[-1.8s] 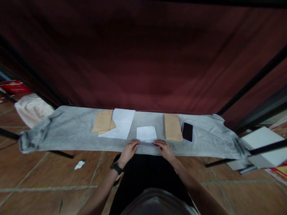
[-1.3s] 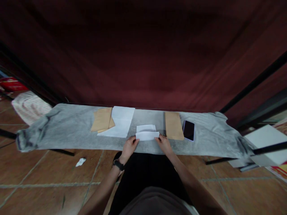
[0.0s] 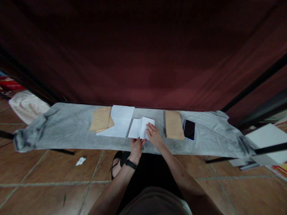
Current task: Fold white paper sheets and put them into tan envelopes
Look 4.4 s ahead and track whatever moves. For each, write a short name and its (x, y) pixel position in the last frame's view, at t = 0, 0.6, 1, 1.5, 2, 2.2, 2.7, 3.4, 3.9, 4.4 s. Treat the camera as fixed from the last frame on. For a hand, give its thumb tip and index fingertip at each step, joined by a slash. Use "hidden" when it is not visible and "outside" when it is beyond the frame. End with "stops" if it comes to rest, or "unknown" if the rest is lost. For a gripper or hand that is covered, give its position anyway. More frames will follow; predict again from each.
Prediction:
folded white paper sheet: (141, 128) (143, 130) (145, 132) stops
right hand: (147, 131)/(146, 125) (144, 131)/(143, 126) (145, 137)/(144, 130) (148, 135)/(147, 129) (148, 130)/(149, 125) (145, 131)/(147, 125) (152, 132)/(155, 125) (152, 131)/(155, 125) (152, 132)/(155, 125) (155, 137)/(158, 130)

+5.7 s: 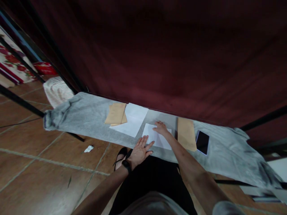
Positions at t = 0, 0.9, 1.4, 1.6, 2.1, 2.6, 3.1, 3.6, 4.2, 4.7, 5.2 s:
left hand: (151, 152)/(154, 141) (146, 141)/(150, 139) (146, 147)/(150, 144) (149, 140)/(148, 143) (150, 133)/(149, 135) (151, 131)/(148, 131) (151, 131)/(148, 131) (160, 138)/(158, 131) (156, 137)/(154, 129) (155, 137)/(153, 130) (160, 135)/(158, 128)
right hand: (155, 129)/(154, 125) (166, 141)/(163, 139) (167, 151)/(162, 147) (166, 145)/(164, 144) (167, 139)/(169, 134) (166, 136)/(168, 131) (158, 137)/(161, 131) (160, 138)/(161, 131) stops

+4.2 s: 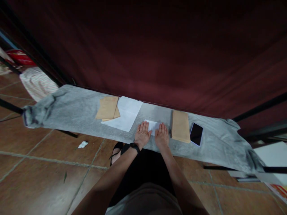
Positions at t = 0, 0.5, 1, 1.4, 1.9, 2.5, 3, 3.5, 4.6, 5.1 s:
left hand: (150, 131)/(148, 123) (149, 131)/(147, 124) (155, 129)/(152, 122) (148, 129)/(148, 121) (148, 129)/(146, 122) (152, 137)/(150, 129) (151, 141)/(151, 131) (151, 141)/(151, 132) (145, 130)/(144, 124) (149, 127)/(145, 123)
right hand: (156, 131)/(160, 125) (155, 132)/(157, 125) (156, 132)/(158, 125) (152, 129)/(154, 124) (156, 130)/(158, 124) (156, 130)/(158, 124) (155, 133)/(156, 126) (156, 142)/(159, 133) (156, 138)/(158, 132) (156, 128)/(152, 129)

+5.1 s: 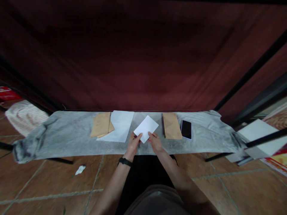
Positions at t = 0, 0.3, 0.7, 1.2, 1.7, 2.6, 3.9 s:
folded white paper sheet: (146, 128) (145, 134) stops
right hand: (149, 132)/(146, 134) (153, 134)/(153, 133) (149, 142)/(148, 136) (152, 143)/(151, 136) (151, 140)/(151, 134) (149, 141)/(148, 134) (150, 144)/(149, 137)

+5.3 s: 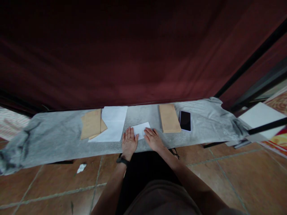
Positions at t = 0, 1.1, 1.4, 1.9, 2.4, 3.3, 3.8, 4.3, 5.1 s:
left hand: (137, 135)/(132, 128) (140, 136)/(132, 128) (140, 136)/(132, 128) (140, 136)/(132, 129) (151, 137)/(151, 130) (150, 138)/(151, 130) (151, 146)/(151, 136) (150, 146)/(149, 137) (143, 140)/(139, 134)
right hand: (145, 137)/(143, 132) (144, 131)/(144, 124) (145, 136)/(145, 128) (150, 135)/(150, 129) (153, 136)/(149, 134) (154, 137)/(150, 135) (154, 137)/(150, 134) (148, 136)/(146, 131) (151, 131)/(147, 126)

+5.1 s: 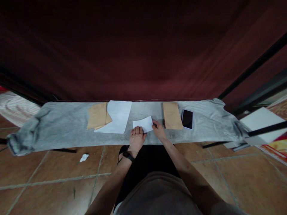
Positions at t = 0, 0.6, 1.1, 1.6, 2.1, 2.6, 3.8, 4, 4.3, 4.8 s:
tan envelope: (97, 115) (97, 115) (97, 115) (97, 115) (97, 115) (97, 115) (94, 115) (95, 119) (100, 126) (129, 130)
left hand: (145, 134)/(142, 127) (143, 125)/(144, 127) (142, 131)/(144, 130) (145, 135)/(141, 128) (142, 134)/(141, 129) (145, 130)/(144, 127) (93, 121)/(92, 122) unknown
right hand: (153, 126)/(150, 121) (148, 125)/(145, 120) (147, 129)/(144, 126) (147, 131)/(146, 125) (148, 133)/(148, 127) (151, 130)/(148, 126) (148, 130)/(149, 123) (149, 130)/(149, 123) (148, 129)/(149, 123) (145, 130)/(143, 129)

